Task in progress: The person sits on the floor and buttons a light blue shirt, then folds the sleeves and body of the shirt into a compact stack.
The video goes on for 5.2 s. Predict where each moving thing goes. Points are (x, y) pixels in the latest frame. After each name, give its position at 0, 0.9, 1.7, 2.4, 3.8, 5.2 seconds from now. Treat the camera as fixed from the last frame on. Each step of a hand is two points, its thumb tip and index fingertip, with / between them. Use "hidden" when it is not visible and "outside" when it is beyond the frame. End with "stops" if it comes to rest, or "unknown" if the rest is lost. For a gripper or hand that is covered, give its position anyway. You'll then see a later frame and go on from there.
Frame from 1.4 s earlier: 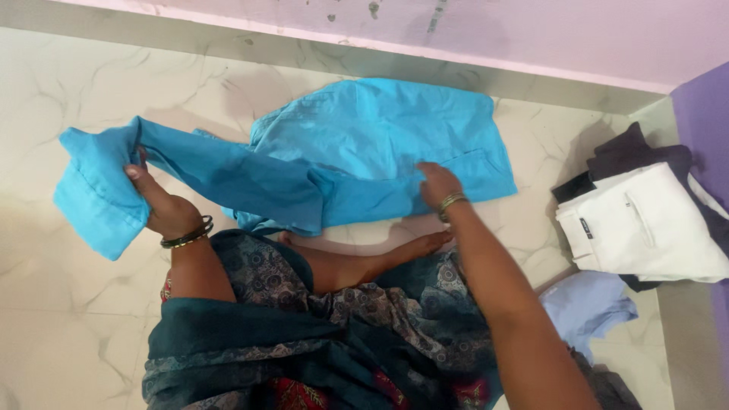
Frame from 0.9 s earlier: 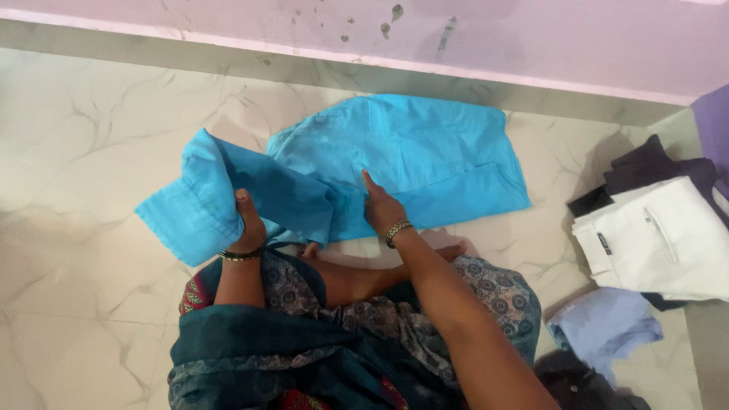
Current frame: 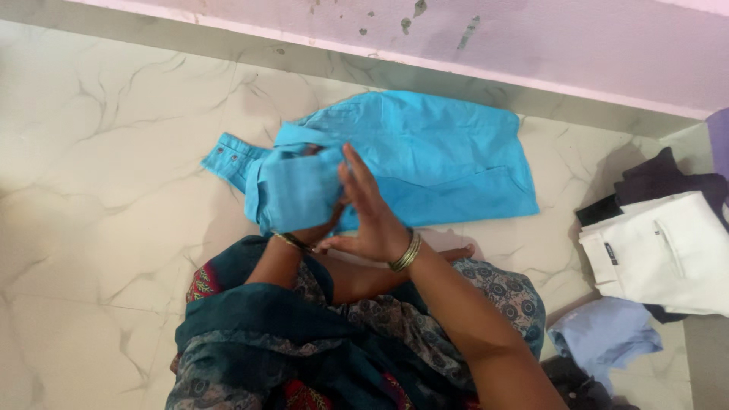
left hand: (343, 186)/(335, 163) (341, 200)/(323, 164) (274, 169)/(272, 159) (281, 185)/(269, 184) (275, 204)/(281, 190) (267, 210)/(267, 200)
right hand: (328, 238)/(346, 170) (428, 195)/(418, 173) (541, 171)/(543, 161) (557, 171)/(559, 159) (445, 188)/(447, 181) (514, 159)/(514, 156)

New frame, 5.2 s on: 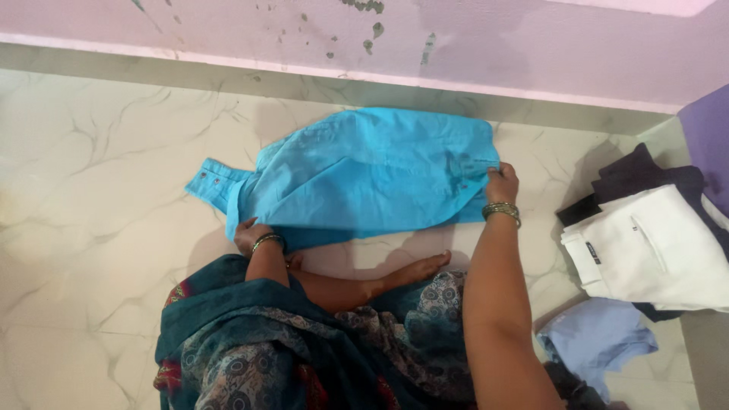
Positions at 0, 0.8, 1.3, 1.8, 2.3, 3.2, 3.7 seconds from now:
left hand: (256, 229)/(256, 219) (251, 235)/(251, 223) (249, 237)/(249, 224) (249, 240)/(249, 225) (250, 240)/(250, 226) (252, 242)/(251, 233) (247, 238)/(239, 235)
right hand: (491, 166)/(491, 163) (499, 187)/(507, 179) (449, 164)/(448, 158) (465, 191)/(475, 180) (474, 165)/(482, 160) (502, 175)/(518, 158) (506, 190)/(528, 171)

